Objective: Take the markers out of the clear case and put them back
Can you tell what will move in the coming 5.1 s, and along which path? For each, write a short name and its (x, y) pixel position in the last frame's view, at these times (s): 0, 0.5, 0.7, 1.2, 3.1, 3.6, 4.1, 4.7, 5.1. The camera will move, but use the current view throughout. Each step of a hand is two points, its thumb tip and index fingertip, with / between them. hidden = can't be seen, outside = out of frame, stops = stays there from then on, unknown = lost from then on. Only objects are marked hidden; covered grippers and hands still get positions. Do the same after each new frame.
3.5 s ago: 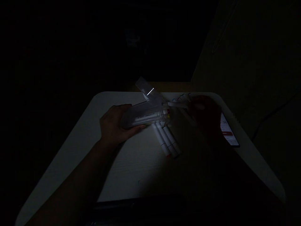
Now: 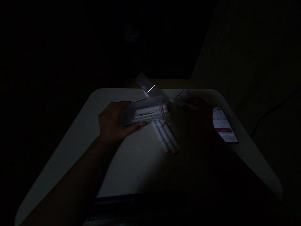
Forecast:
white marker with blue ends: (186, 102) (198, 95) (193, 98) (171, 108) hidden hidden hidden hidden hidden
white marker with pink ends: hidden hidden hidden hidden (182, 106) (201, 94) (176, 101) (150, 107) hidden

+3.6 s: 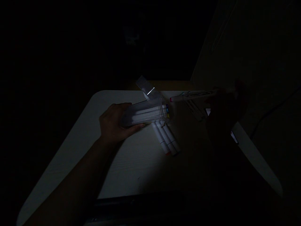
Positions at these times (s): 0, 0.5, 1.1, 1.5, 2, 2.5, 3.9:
white marker with pink ends: (200, 95) (176, 102) (150, 109) hidden hidden hidden hidden
white marker with brown ends: hidden hidden hidden hidden (185, 105) (193, 98) (156, 117)
right hand: (220, 90)/(235, 80) (196, 98)/(201, 87) (174, 115)/(165, 107) (182, 112)/(179, 108) (187, 113)/(184, 107) (208, 93)/(218, 84) (172, 113)/(169, 103)

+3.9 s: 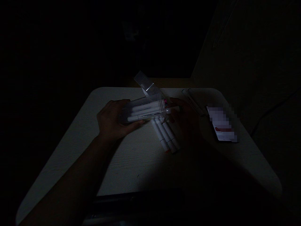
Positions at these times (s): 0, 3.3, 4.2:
white marker with green ends: (190, 102) (190, 96) (158, 108)
right hand: (172, 110)/(169, 100) (221, 85)/(217, 82) (182, 101)/(183, 92)

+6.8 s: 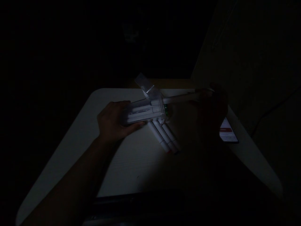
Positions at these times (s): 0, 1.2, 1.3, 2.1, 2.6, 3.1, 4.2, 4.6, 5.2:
white marker with green ends: (187, 98) (147, 113) (146, 113) hidden hidden hidden hidden hidden hidden
white marker with teal ends: (172, 137) (172, 137) (172, 137) (172, 136) (179, 115) (188, 98) (145, 116) hidden hidden
white marker with dark blue ends: (166, 137) (166, 137) (166, 137) (166, 137) (166, 137) (166, 137) (166, 137) (166, 137) (166, 130)
right hand: (201, 94)/(208, 83) (175, 118)/(165, 106) (173, 120)/(163, 103) (169, 128)/(164, 119) (178, 115)/(177, 108) (194, 97)/(196, 91) (168, 114)/(161, 103) (176, 109)/(170, 105) (168, 134)/(166, 127)

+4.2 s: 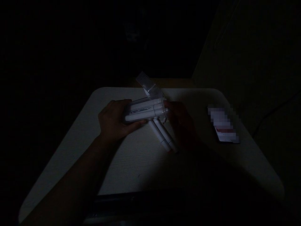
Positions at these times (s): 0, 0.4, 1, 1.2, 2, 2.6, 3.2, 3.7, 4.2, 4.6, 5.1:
white marker with dark blue ends: (166, 136) (166, 136) (167, 129) (179, 121) (197, 92) (155, 109) hidden hidden hidden hidden hidden
white marker with orange ends: (161, 137) (161, 137) (161, 137) (161, 137) (161, 137) (161, 137) (161, 137) (158, 131) (192, 97) (194, 93) (160, 99)
right hand: (170, 114)/(163, 102) (178, 109)/(171, 104) (169, 134)/(167, 126) (176, 123)/(174, 117) (220, 85)/(231, 77) (177, 106)/(175, 94) (161, 123)/(172, 92) (164, 139)/(160, 126) (206, 89)/(211, 84) (226, 83)/(223, 78) (181, 105)/(184, 86)

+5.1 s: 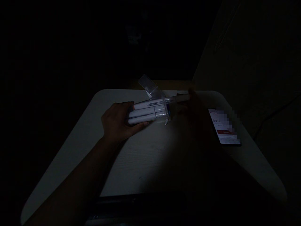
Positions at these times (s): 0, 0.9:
clear plastic marker case: (149, 112) (158, 114)
left hand: (147, 124)/(136, 104) (157, 128)/(145, 107)
right hand: (182, 108)/(185, 89) (180, 98)/(171, 99)

